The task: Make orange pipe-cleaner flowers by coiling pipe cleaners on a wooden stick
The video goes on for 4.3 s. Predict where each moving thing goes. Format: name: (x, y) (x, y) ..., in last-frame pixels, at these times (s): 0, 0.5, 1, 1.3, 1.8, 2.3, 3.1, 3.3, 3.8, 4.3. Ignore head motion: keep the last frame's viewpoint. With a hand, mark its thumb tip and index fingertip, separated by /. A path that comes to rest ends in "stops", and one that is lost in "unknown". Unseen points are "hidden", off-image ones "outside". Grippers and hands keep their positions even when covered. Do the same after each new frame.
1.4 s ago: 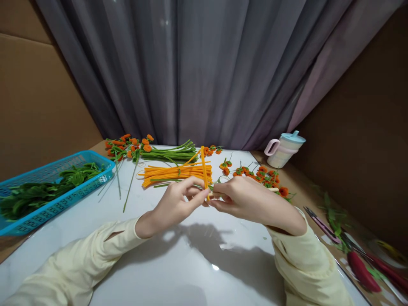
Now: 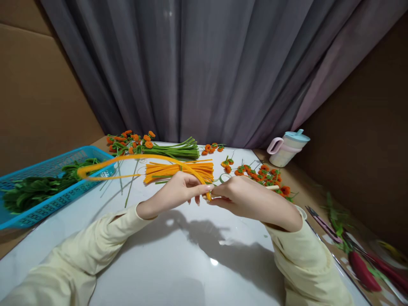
long orange pipe cleaner: (83, 172) (200, 159) (199, 152) (202, 158) (205, 158) (207, 152) (196, 147) (192, 144) (190, 138) (194, 140)
wooden stick: (242, 190) (245, 189) (243, 188) (247, 187) (248, 184) (249, 182) (247, 185) (246, 187) (243, 189) hidden
left hand: (213, 188)/(206, 199) (213, 188)/(203, 197) (210, 180)/(202, 179) (210, 184)/(212, 185) (210, 186)/(214, 185) (209, 183)/(215, 182) (212, 188)/(208, 187) (208, 190)/(205, 195) (202, 191)/(202, 200) (203, 190)/(211, 190)
right hand: (214, 200)/(217, 204) (217, 194)/(222, 201) (215, 189)/(216, 192) (218, 187)/(222, 194) (216, 184)/(224, 193) (215, 180)/(223, 190) (218, 183)/(219, 188) (219, 184)/(220, 190) (216, 189)/(214, 190) (213, 188)/(204, 185)

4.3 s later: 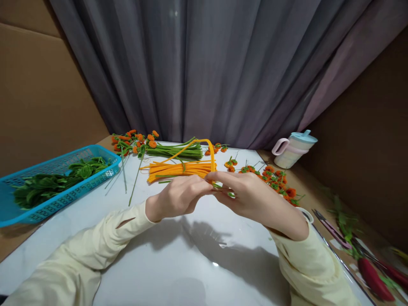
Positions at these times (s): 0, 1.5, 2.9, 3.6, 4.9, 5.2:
long orange pipe cleaner: (198, 140) hidden (209, 193) (240, 225) (266, 271) (257, 258)
wooden stick: hidden (260, 179) (208, 177) (243, 208) hidden hidden
left hand: (206, 191)/(216, 191) (206, 171)/(202, 172) (199, 174)/(204, 178) (209, 179)/(205, 183) (207, 172)/(205, 169) (205, 168)/(206, 167)
right hand: (217, 189)/(208, 186) (209, 175)/(209, 179) (229, 188)/(218, 190) (223, 176)/(220, 186) (209, 168)/(218, 180) (210, 169)/(218, 178)

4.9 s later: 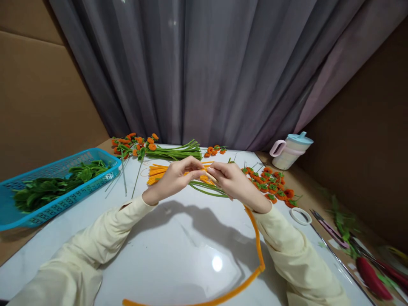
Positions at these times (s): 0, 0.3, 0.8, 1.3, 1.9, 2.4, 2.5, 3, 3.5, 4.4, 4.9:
long orange pipe cleaner: (262, 268) (253, 256) (252, 244) (242, 237) (248, 232) (258, 230) (261, 231) (261, 235) (237, 205) (244, 230) (248, 224)
wooden stick: hidden hidden hidden hidden hidden hidden hidden hidden hidden (231, 196) (232, 186)
left hand: (205, 173)/(203, 170) (203, 169)/(204, 168) (204, 171)/(201, 171) (206, 173)/(201, 168) (203, 178)/(204, 171) (196, 185)/(209, 186) (200, 183)/(207, 182) (209, 171)/(205, 183) (208, 173)/(204, 185) (201, 192)/(213, 198) (211, 172)/(212, 192)
right hand: (207, 169)/(215, 181) (208, 170)/(216, 179) (211, 175)/(214, 180) (210, 176)/(214, 182) (207, 175)/(209, 186) (207, 180)/(209, 187) (208, 180)/(211, 186) (209, 174)/(209, 179) (221, 174)/(213, 181) (216, 192)/(214, 192) (213, 181)/(217, 180)

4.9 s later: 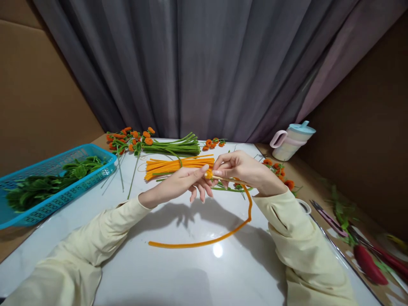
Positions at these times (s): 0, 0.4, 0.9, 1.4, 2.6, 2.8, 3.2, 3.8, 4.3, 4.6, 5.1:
long orange pipe cleaner: (249, 219) (253, 220) (242, 211) (240, 209) (248, 242) (249, 245) (247, 247) (247, 249) stops
wooden stick: (232, 180) (226, 182) (236, 194) (237, 185) (226, 190) (227, 195) (224, 196) (215, 191) (213, 192) hidden hidden
white tape roll: (301, 207) (301, 207) (301, 207) (301, 207) hidden hidden (234, 183) (208, 182) stops
left hand: (210, 166)/(211, 187) (208, 169)/(204, 187) (209, 184)/(202, 198) (205, 168)/(203, 183) (207, 180)/(203, 192) (207, 183)/(203, 196) stops
right hand: (212, 175)/(217, 174) (206, 174)/(213, 176) (216, 185)/(215, 188) (210, 172)/(211, 177) (288, 206)/(293, 212) (287, 206)/(289, 207) (242, 192)/(234, 184) (208, 192)/(207, 185) (205, 191)/(207, 188) stops

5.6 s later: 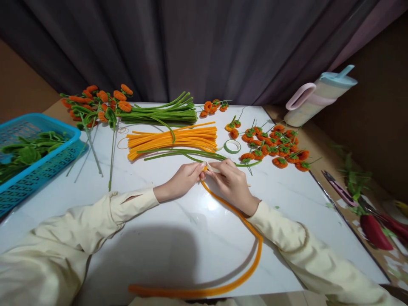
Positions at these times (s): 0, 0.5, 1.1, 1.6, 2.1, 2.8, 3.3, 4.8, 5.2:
wooden stick: hidden hidden hidden hidden (229, 176) (243, 180) (232, 175) (228, 176) (227, 177)
white tape roll: (214, 167) (214, 166) (214, 164) (217, 164) (220, 159) (327, 168) (218, 167) (215, 167) (215, 165)
right hand: (210, 172)/(207, 168) (210, 175)/(205, 173) (212, 176)/(204, 175) (214, 173)/(209, 172) (221, 170)/(213, 169) (326, 170)/(322, 167) (217, 176)/(210, 170) (213, 176)/(206, 169) (212, 177)/(204, 172)

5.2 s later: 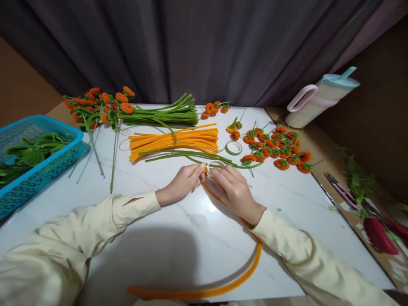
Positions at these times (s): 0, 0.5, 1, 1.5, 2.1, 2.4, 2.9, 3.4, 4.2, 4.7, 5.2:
long orange pipe cleaner: (259, 243) (259, 244) (258, 244) (259, 245) (259, 245) (260, 243) (259, 246) (259, 248) (254, 257) (237, 254) (259, 220)
wooden stick: (228, 179) (227, 179) hidden hidden hidden hidden hidden hidden (234, 171) (247, 139) (238, 123)
white tape roll: (216, 167) (214, 169) (211, 168) (215, 168) (213, 168) (211, 168) (212, 164) (211, 166) (336, 169) (399, 176) (399, 176)
left hand: (206, 164)/(203, 179) (206, 165)/(203, 180) (205, 165)/(203, 181) (206, 166)/(204, 181) (205, 165)/(203, 181) (203, 166)/(201, 181) (205, 165)/(203, 181) (205, 164)/(203, 181) (208, 158)/(203, 175) (210, 141)/(207, 151) (193, 107)/(198, 121)
right hand: (214, 179)/(205, 174) (214, 179)/(206, 173) (211, 181)/(204, 177) (216, 180)/(208, 177) (216, 181)/(205, 177) (211, 181)/(207, 182) (218, 176)/(208, 177) (220, 178)/(206, 176) (336, 171)/(337, 173) (230, 176)/(221, 165) (198, 137)/(213, 156)

